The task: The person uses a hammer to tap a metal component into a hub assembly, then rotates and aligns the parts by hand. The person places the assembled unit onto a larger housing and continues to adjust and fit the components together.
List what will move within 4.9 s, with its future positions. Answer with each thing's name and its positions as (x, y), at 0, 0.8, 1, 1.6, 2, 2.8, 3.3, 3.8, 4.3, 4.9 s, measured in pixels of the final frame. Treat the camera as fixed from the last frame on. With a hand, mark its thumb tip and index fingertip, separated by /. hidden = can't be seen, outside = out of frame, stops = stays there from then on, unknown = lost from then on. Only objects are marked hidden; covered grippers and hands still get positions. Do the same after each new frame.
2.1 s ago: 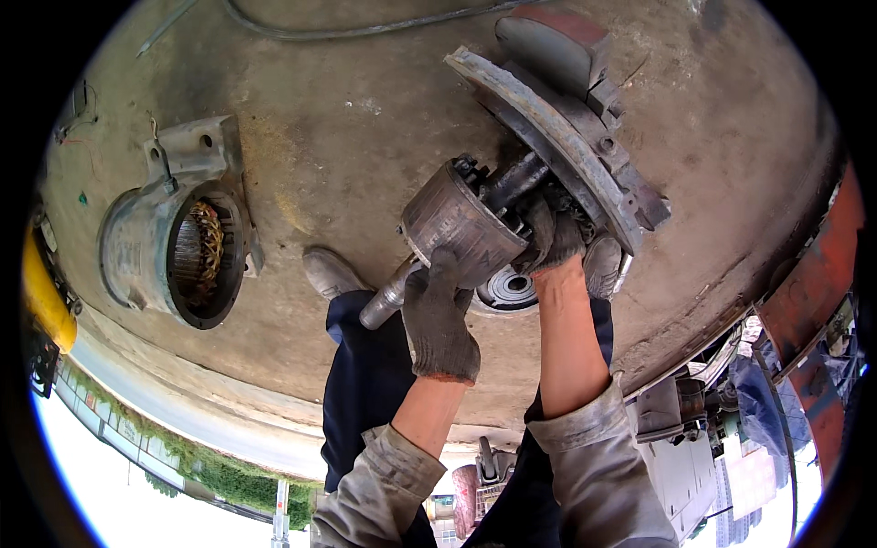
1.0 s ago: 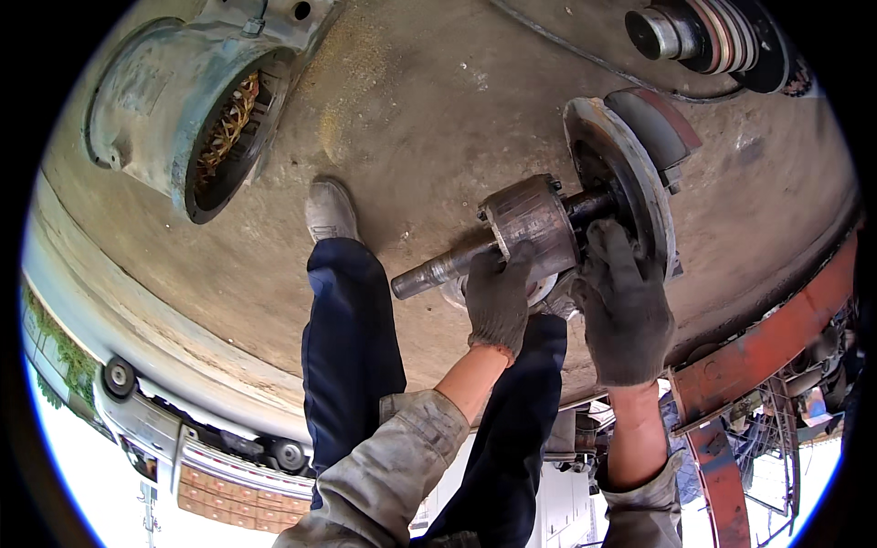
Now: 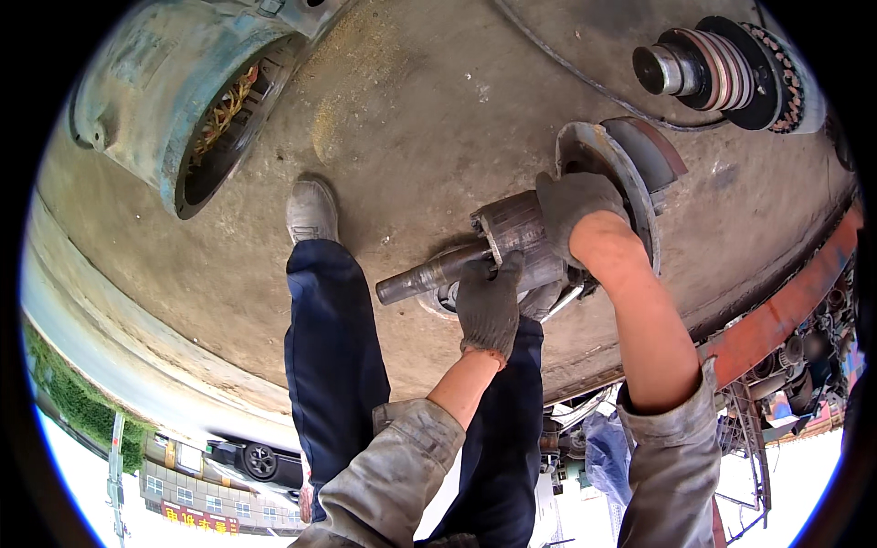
rotor assembly with shaft, flange and eccentric weights: (545, 227) (571, 222) (568, 226) (547, 223) (532, 228) (530, 220) (501, 240) (529, 234) (529, 223) (558, 225)
dirty dark rag: (578, 274) (622, 344) (613, 314) stops
left hand: (510, 259)/(505, 268) (510, 250)/(503, 260) (510, 252)/(505, 263) (483, 253)/(470, 255) (471, 253)/(467, 254) (467, 253)/(463, 253) (471, 266)/(463, 258) (477, 264)/(464, 255) (464, 273)/(459, 263) (486, 258)/(477, 262)
right hand: (558, 212)/(552, 186) (635, 355)/(653, 321) (620, 302)/(644, 273) (548, 260)/(550, 239) (613, 330)/(607, 326) (537, 308)/(539, 299) (494, 331)/(494, 307) (523, 297)/(527, 268) (492, 205)/(537, 180) (606, 283)/(623, 271)

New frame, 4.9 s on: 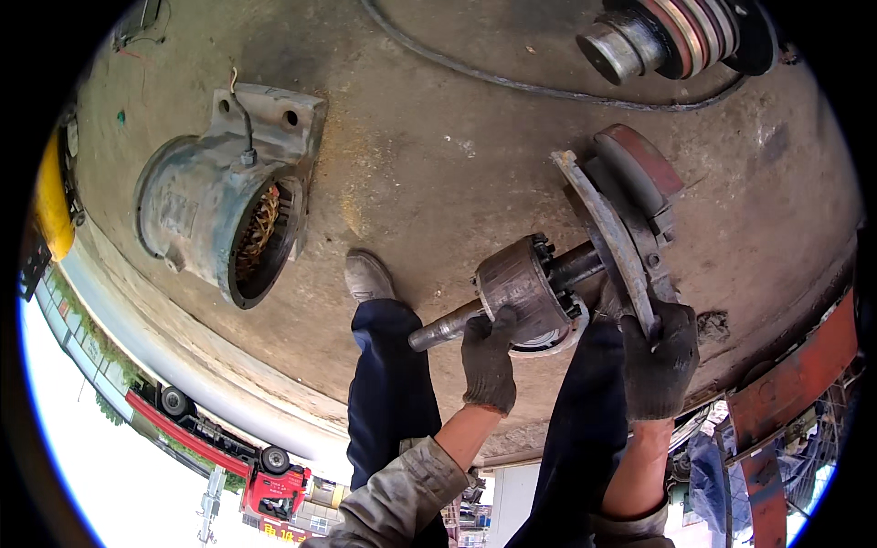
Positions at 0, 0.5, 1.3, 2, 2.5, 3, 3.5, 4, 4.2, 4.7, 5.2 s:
rotor assembly with shaft, flange and eccentric weights: (573, 264) (562, 267) (514, 271) (530, 280) (518, 272) (521, 281) (505, 283) (463, 281) (431, 278) (394, 266) (391, 265)
left hand: (505, 309)/(504, 311) (496, 291)/(504, 295) (439, 265)/(433, 265) (454, 278)/(443, 274) (444, 267)/(433, 266) (450, 278)/(440, 279) (429, 252)/(421, 242) (389, 246)/(382, 240) (358, 239)/(355, 231) (313, 227)/(319, 214) (315, 230)/(321, 221)
right hand: (630, 323)/(649, 306) (616, 316)/(631, 313) (558, 332)/(590, 310) (558, 327)/(584, 301) (549, 320)/(568, 299) (551, 332)/(572, 310) (525, 338)/(542, 330) (496, 337)/(512, 326) (466, 331)/(481, 325) (404, 332)/(420, 316) (400, 323)/(416, 314)

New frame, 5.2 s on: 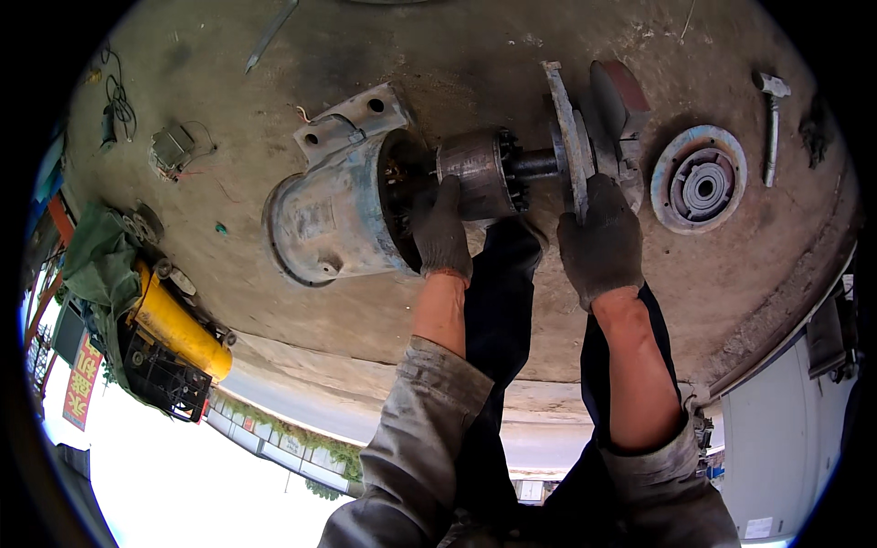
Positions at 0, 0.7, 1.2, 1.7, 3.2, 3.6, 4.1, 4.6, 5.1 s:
rotor assembly with shaft, flange and eccentric weights: (534, 164) (530, 167) (558, 166) (551, 178) (557, 181) (542, 190) (545, 192) (547, 192) (549, 184)
left hand: (450, 178)/(453, 175) (271, 293)/(273, 283) (322, 216)/(328, 205) (311, 217)/(318, 208) (300, 221)/(306, 213) stops
right hand: (573, 208)/(583, 191) (565, 207)/(576, 194) (610, 203)/(635, 184) (586, 205)/(613, 193) (597, 222)/(619, 200) (564, 202)/(577, 193) (563, 202)/(578, 196) (564, 201)/(580, 194) (579, 191)/(599, 205)

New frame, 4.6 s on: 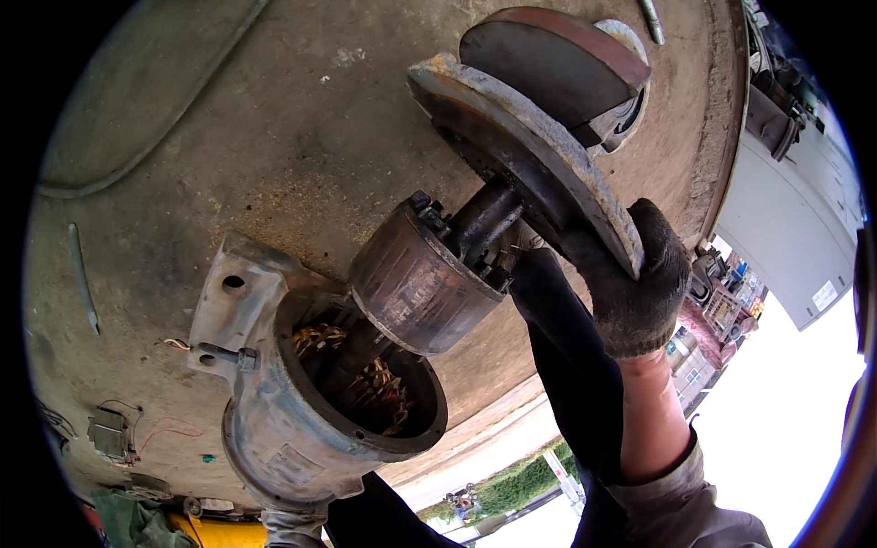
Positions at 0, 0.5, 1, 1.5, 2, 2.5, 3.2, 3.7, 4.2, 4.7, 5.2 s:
rotor assembly with shaft, flange and eccentric weights: (486, 216) (489, 205) (488, 199) (469, 209) (444, 219) (438, 217) (423, 215) (413, 210) (414, 208) (424, 213) (431, 210)
left hand: (272, 415)/(271, 402) (273, 414)/(272, 400) (275, 412)/(274, 397) (256, 458)/(250, 444) (271, 437)/(250, 415) (276, 422)/(253, 406) (263, 415)/(246, 399) (261, 409)/(247, 396) (259, 410)/(240, 394) (243, 425)/(230, 408) (224, 433)/(219, 413)
right hand: (557, 252)/(577, 233) (567, 226)/(596, 222) (560, 227)/(589, 217) (541, 229)/(568, 220) (526, 241)/(545, 230) (526, 270)/(547, 246) (522, 258)/(521, 235) (507, 251)/(509, 229) (505, 247)/(510, 227) (549, 324)/(533, 257) (604, 139)/(598, 117)

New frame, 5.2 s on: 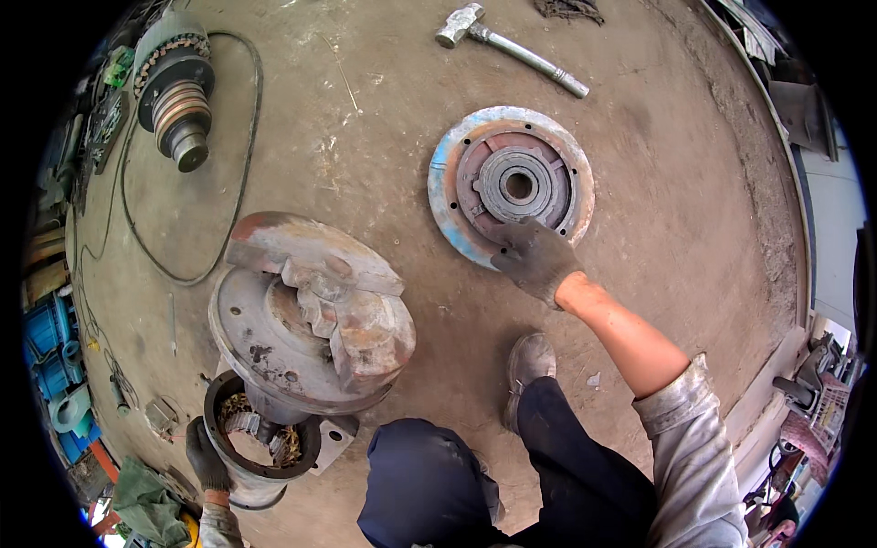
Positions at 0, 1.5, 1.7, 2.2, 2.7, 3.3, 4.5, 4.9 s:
thin wooden stick: (348, 86) (348, 86) (348, 86) (348, 86) (348, 86) (348, 86) (385, 71) (390, 86)
left hand: (199, 424)/(205, 418) (197, 424)/(199, 421) (194, 425)/(198, 422) (194, 423)/(198, 420) (194, 423)/(199, 421) (200, 425)/(204, 424) (206, 429)/(209, 430) (203, 440)/(209, 441)
right hand: (496, 256)/(495, 233) (532, 217)/(525, 202) (529, 219)/(522, 205) (528, 210)/(519, 196) (537, 196)/(537, 177) (496, 198)/(501, 190) (389, 84)/(379, 84) (372, 106)/(366, 104)

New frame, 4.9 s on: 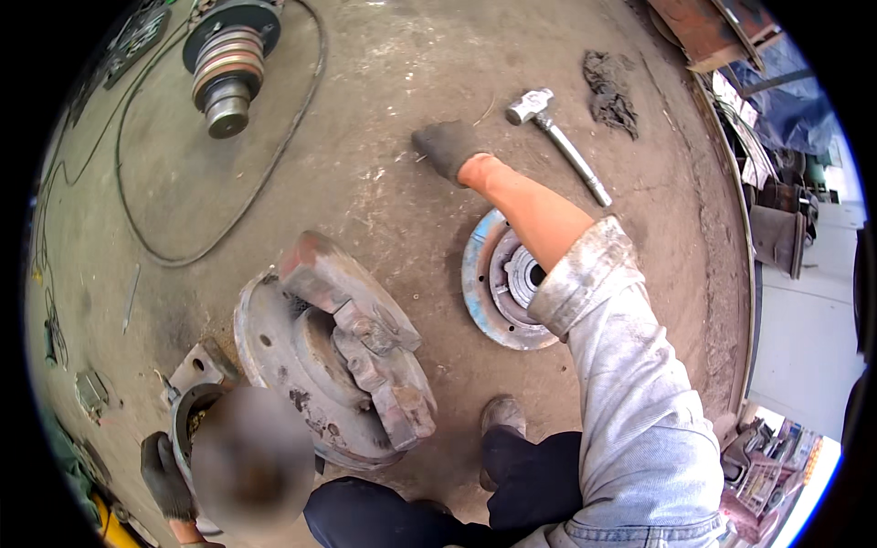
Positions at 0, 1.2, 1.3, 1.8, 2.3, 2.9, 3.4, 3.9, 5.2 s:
left hand: (156, 449)/(161, 449) (143, 430)/(150, 426) stops
right hand: (425, 149)/(418, 144) (544, 298)/(534, 289) (542, 297)/(532, 288) (533, 288)/(528, 280) (529, 284)/(526, 272) (529, 279)/(525, 267) (609, 257)/(608, 249) (581, 283)/(582, 266) (519, 302)/(522, 291)

